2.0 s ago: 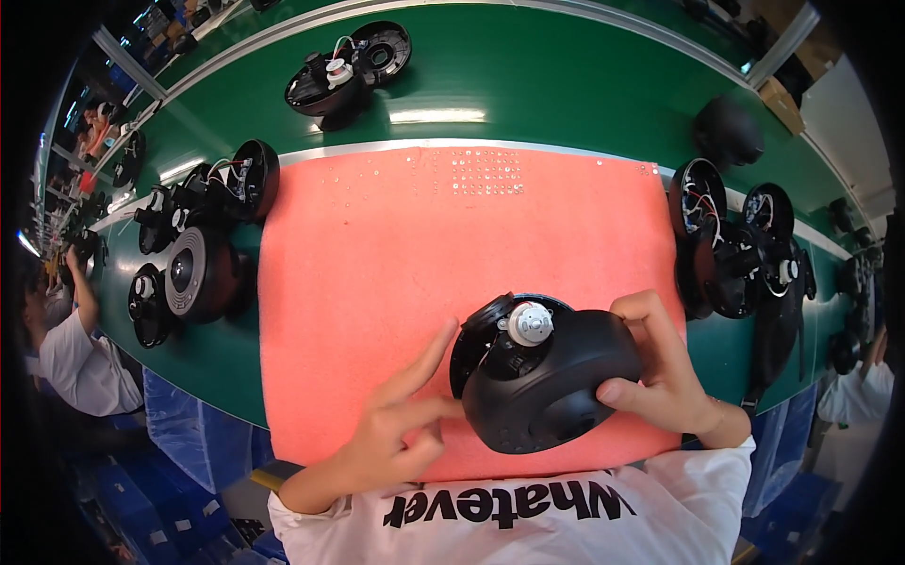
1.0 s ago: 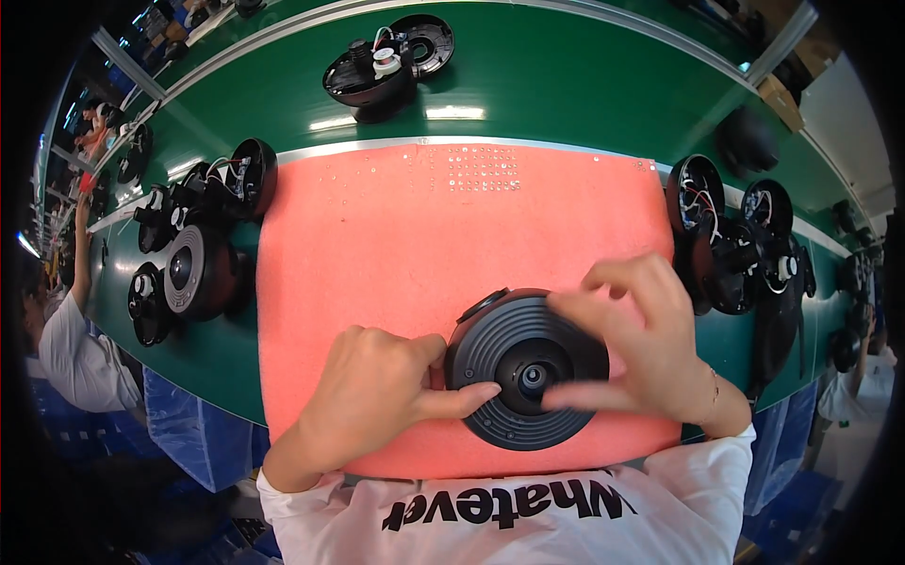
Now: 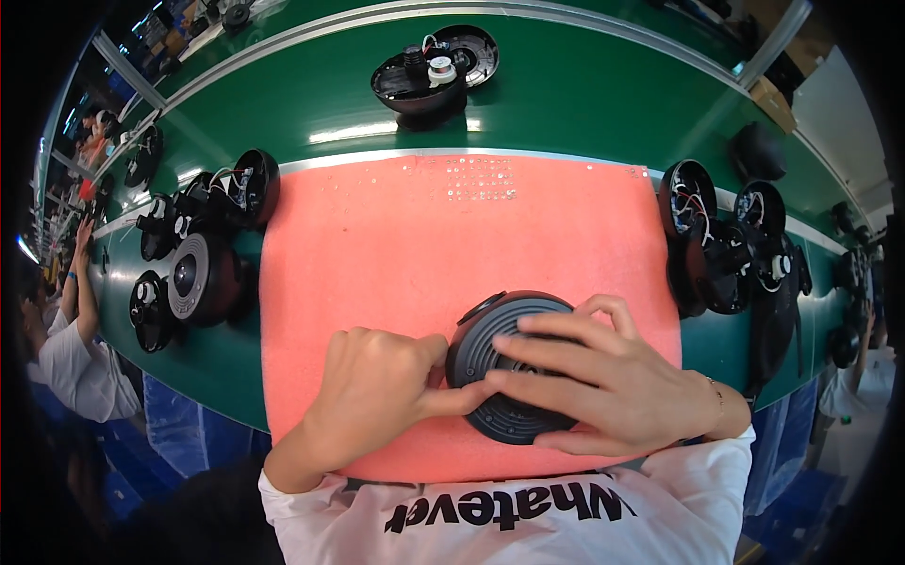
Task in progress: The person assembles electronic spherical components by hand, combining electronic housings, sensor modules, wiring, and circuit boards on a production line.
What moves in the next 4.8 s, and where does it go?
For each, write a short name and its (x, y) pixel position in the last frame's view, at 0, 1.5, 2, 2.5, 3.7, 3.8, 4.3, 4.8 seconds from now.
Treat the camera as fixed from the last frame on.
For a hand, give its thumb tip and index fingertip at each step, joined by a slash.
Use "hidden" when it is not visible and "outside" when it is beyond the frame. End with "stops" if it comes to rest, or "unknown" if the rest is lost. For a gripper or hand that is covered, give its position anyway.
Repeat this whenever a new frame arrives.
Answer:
black spherical projector housing: (520, 367) (472, 20) (495, 37) (608, 70) (500, 56) (497, 71) (496, 92) (454, 87)
left hand: (475, 390)/(420, 380) (332, 87)/(388, 60) (356, 104)/(391, 80) (514, 167)/(438, 72) (348, 94)/(400, 75) (378, 82)/(428, 86) (449, 93)/(473, 99) (430, 101)/(430, 103)
right hand: (553, 418)/(507, 374) (431, 156)/(505, 37) (463, 132)/(499, 41) (508, 110)/(548, 61) (442, 153)/(488, 58) (459, 131)/(495, 67) (515, 90)/(490, 107) (651, 110)/(633, 122)

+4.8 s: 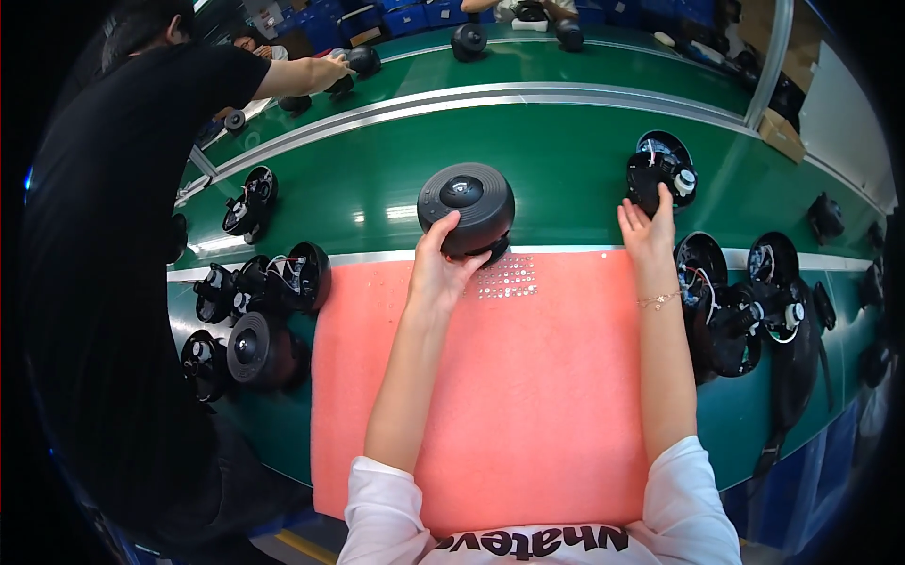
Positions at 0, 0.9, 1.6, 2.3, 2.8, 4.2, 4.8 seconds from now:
black spherical projector housing: (467, 209) (494, 195) stops
black spherical projector housing: (660, 175) (487, 252) (522, 369) (530, 372) (542, 363) (540, 366) (543, 375)
left hand: (454, 211)/(457, 207) (360, 299)/(420, 282) (379, 370)/(452, 363) (495, 486)/(488, 416) (509, 485)/(492, 448) (498, 483)/(484, 454) (523, 449)/(497, 410)
right hand: (658, 185)/(645, 197) (551, 215)/(541, 225) (592, 328)/(570, 307) (528, 522)/(535, 470) (591, 486)/(598, 428) (577, 495)/(574, 432) (612, 449)/(583, 368)

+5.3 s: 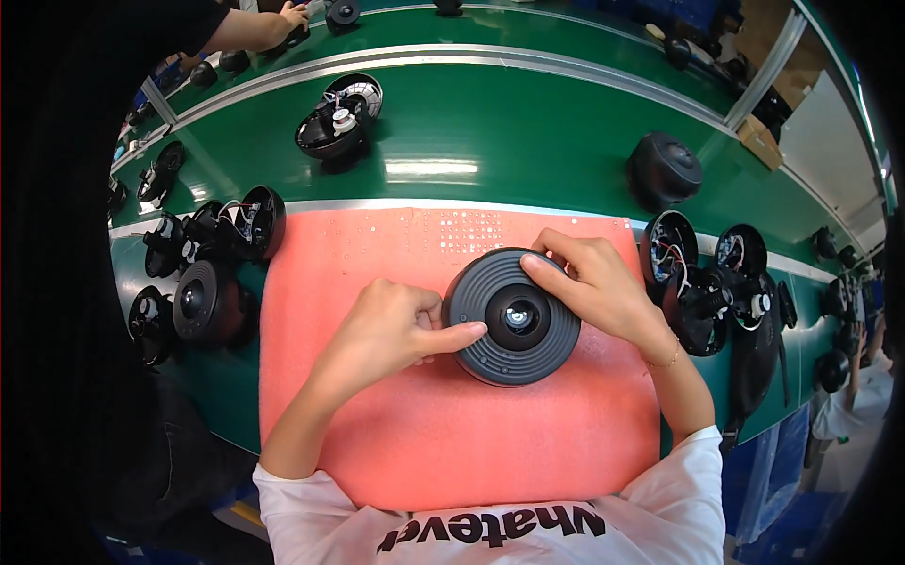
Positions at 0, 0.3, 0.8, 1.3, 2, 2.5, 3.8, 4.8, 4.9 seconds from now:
black spherical projector housing: (512, 316) (512, 314) (508, 321) (511, 317) (505, 317) (470, 249) (426, 161) (424, 167) (428, 160)
left hand: (476, 331)/(429, 343) (477, 329)/(428, 352) (477, 330)/(431, 354) (478, 333)/(425, 351) (490, 345)/(475, 291) (443, 314)/(417, 197) (353, 162)/(415, 138) (348, 164)/(401, 141) (356, 160)/(409, 140)
right hand: (531, 260)/(543, 268) (518, 256)/(545, 272) (520, 356)/(528, 292) (526, 369)/(498, 323) (529, 315)/(524, 258) (479, 305)/(504, 184) (444, 213)/(473, 122) (764, 147)/(734, 157) (689, 114)/(658, 141)

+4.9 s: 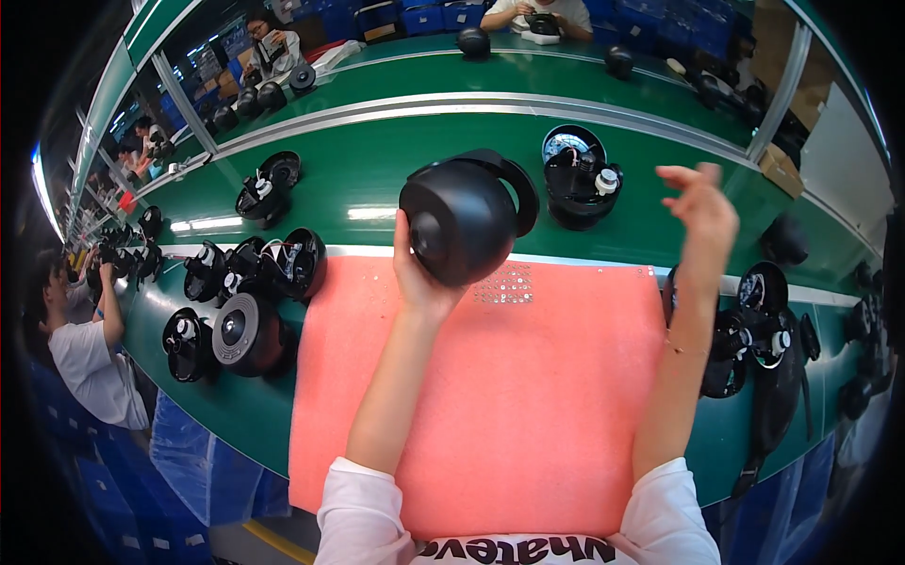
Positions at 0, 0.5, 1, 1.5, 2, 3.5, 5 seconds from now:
black spherical projector housing: (462, 220) (464, 190) (483, 206) stops
black spherical projector housing: (581, 181) (599, 179) (590, 140) (477, 339) (493, 346) (486, 349) (511, 360)
left hand: (395, 213)/(445, 194) (450, 180)/(451, 189) (383, 241)/(413, 226) (342, 362)/(391, 356) (346, 398)/(406, 345) (350, 407)/(399, 371) (477, 390)/(466, 346)
right hand: (703, 164)/(675, 193) (619, 200)/(602, 205) (623, 178)/(612, 174) (511, 277)/(503, 281) (515, 282)/(512, 253) (417, 477)/(386, 461) (555, 401)/(569, 301)

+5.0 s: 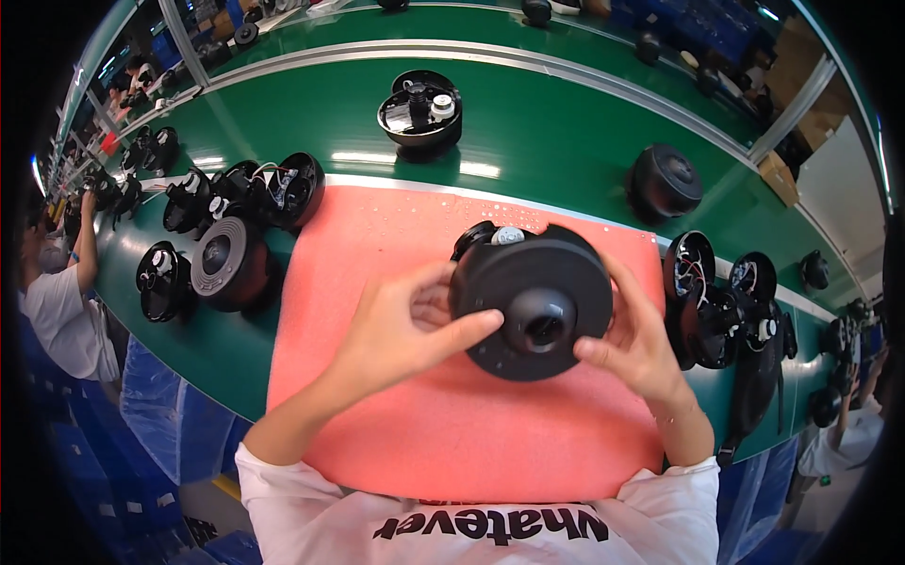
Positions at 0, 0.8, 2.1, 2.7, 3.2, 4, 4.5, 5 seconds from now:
black spherical projector housing: (529, 299) (520, 301) (512, 277) (515, 277) (518, 280) (542, 264) (592, 201) (583, 164)
left hand: (490, 330)/(476, 283) (502, 381)/(482, 328) (475, 289)/(422, 304) (476, 289)/(411, 304) (478, 292)/(413, 303) (503, 311)/(474, 224) (495, 211)/(484, 169) (421, 134)/(466, 136)
right hand: (574, 346)/(587, 248) (570, 374)/(596, 281) (523, 221)/(543, 247) (522, 231)/(557, 263) (512, 315)/(505, 255) (500, 272)/(518, 222) (496, 217)/(551, 171) (510, 210)/(558, 134)

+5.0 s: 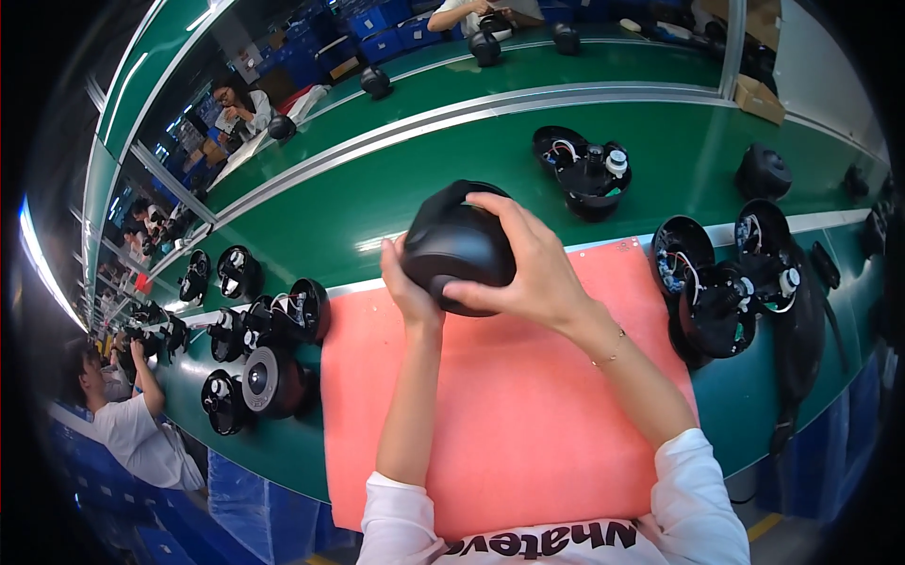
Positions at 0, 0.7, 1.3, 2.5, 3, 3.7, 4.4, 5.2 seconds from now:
black spherical projector housing: (460, 250) (476, 234) (471, 219) hidden (471, 224) stops
black spherical projector housing: (588, 174) (588, 174) (588, 174) (470, 188) (434, 304) (496, 386) (500, 389) (505, 383)
left hand: (379, 242)/(423, 224) (417, 228)/(453, 217) (439, 234)/(452, 225) (441, 252)/(448, 227) (378, 382)/(426, 366) (396, 471)/(448, 405) (499, 488)/(497, 433) (482, 446)/(485, 419)
right hand: (454, 291)/(478, 202) (489, 235)/(514, 189) (630, 171)/(629, 188) (546, 181)/(517, 165) (501, 267)/(466, 243) (587, 367)/(562, 315) (624, 447)/(611, 398) (550, 345)/(524, 318)

